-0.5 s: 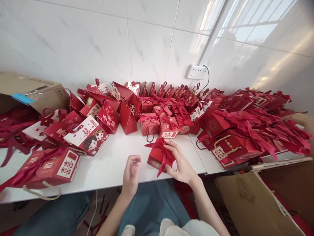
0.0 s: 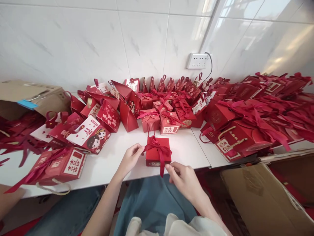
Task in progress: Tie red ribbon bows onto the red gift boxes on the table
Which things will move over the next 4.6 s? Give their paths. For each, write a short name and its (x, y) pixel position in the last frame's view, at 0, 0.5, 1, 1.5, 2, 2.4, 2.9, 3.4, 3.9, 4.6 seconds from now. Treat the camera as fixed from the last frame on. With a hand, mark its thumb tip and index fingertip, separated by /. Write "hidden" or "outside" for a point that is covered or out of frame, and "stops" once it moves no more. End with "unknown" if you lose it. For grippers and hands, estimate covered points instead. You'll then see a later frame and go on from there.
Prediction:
small red gift box with gold emblem and ribbon: (158, 152) (154, 153) (153, 154) (153, 156) (151, 160) (148, 162) (143, 165) (141, 153) (142, 159) (143, 170)
left hand: (144, 147)/(142, 155) (107, 143)/(107, 149) (96, 141)/(96, 146) (116, 141)/(114, 137) (143, 157)/(140, 160) (143, 159)/(133, 167) (138, 166)/(126, 170) (136, 145)/(129, 152) (140, 141)/(133, 145) (131, 158)/(125, 165)
right hand: (167, 163)/(169, 175) (198, 143)/(202, 151) (209, 144)/(212, 153) (186, 151)/(186, 154) (159, 147)/(162, 150) (156, 159)/(165, 165) (150, 158)/(159, 161) (150, 157)/(159, 161) (152, 165)/(160, 171) (158, 164)/(164, 169)

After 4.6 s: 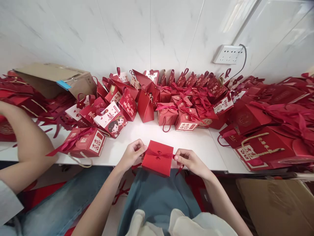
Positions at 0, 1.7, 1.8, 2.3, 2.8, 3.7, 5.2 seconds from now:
small red gift box with gold emblem and ribbon: (158, 159) (162, 155) (162, 155) (164, 150) (165, 148) (165, 153) (165, 156)
left hand: (148, 145)/(141, 151) (143, 124)/(144, 127) (139, 126)/(144, 132) (153, 140)/(148, 148) (153, 142)/(146, 150) (161, 145)/(157, 149) (163, 137)/(159, 138)
right hand: (174, 156)/(178, 162) outside (127, 212)/(125, 205) (174, 141)/(177, 149) (176, 144)/(183, 153) (168, 138)/(167, 142) (162, 143)/(169, 141)

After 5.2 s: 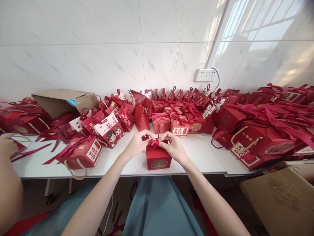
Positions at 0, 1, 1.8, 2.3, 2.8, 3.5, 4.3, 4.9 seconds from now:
left hand: (156, 137)/(153, 140) (155, 141)/(157, 147) (154, 141)/(156, 147) (153, 141)/(156, 147) (146, 145)/(146, 150) (151, 145)/(147, 152) (147, 146)/(144, 155) (161, 145)/(162, 148)
right hand: (155, 142)/(162, 141) (160, 140)/(161, 142) (161, 145)/(160, 146) (161, 143)/(158, 146) (171, 145)/(170, 148) (163, 145)/(171, 153) (170, 145)/(176, 153) (170, 136)/(174, 144)

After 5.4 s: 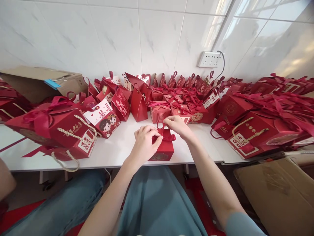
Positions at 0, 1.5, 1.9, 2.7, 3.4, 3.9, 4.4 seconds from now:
left hand: (160, 136)/(160, 140) (159, 135)/(159, 138) (158, 134)/(162, 135) (150, 135)/(146, 140) (147, 130)/(145, 127) (156, 125)/(152, 127) (159, 132)/(161, 131)
right hand: (164, 121)/(171, 125) (158, 125)/(160, 123) (167, 121)/(167, 124) (172, 133)/(177, 144) (174, 127)/(172, 131) (159, 123)/(165, 128) unknown

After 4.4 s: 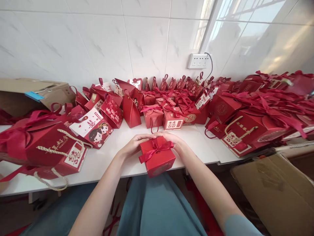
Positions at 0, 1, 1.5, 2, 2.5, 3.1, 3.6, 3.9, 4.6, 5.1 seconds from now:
small red gift box with gold emblem and ribbon: (158, 156) (173, 150) (174, 151) (172, 150) (174, 151) (174, 151) (176, 152) (176, 151) (174, 150) (173, 151)
left hand: (151, 139)/(154, 138) (176, 174)/(177, 176) (169, 138)/(171, 139) (170, 140)/(173, 143) (175, 141)/(175, 144) (175, 145)/(174, 144) (175, 145)/(174, 145) (175, 145)/(174, 145) (166, 138)/(160, 144) (162, 140)/(159, 147)

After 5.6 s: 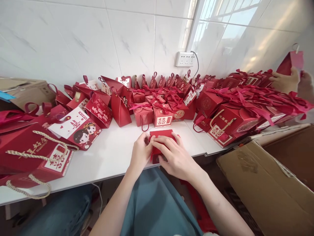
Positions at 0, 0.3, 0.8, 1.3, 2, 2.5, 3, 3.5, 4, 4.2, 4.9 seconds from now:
small red gift box with gold emblem and ribbon: (161, 145) (161, 144) (164, 144) (163, 144) (162, 146) (163, 145) (175, 143) (217, 160) (220, 169) (214, 172) (230, 161)
left hand: (154, 137)/(150, 143) (151, 136)/(149, 140) (162, 137)/(162, 138) (164, 151)/(164, 139) (150, 137)/(146, 146) (148, 134)/(145, 144) (175, 149)/(175, 149) (224, 184)/(236, 189) (230, 200)/(237, 204) (222, 201)/(230, 207) (232, 181)/(238, 188)
right hand: (164, 155)/(152, 148) (165, 157)/(160, 157) (162, 162)/(160, 163) (176, 126)/(181, 140) (172, 132)/(175, 139) (173, 153)/(173, 126) (174, 155)/(190, 126) (208, 172)/(256, 144) (211, 178)/(266, 152) (207, 177)/(267, 153) (220, 170)/(293, 150)

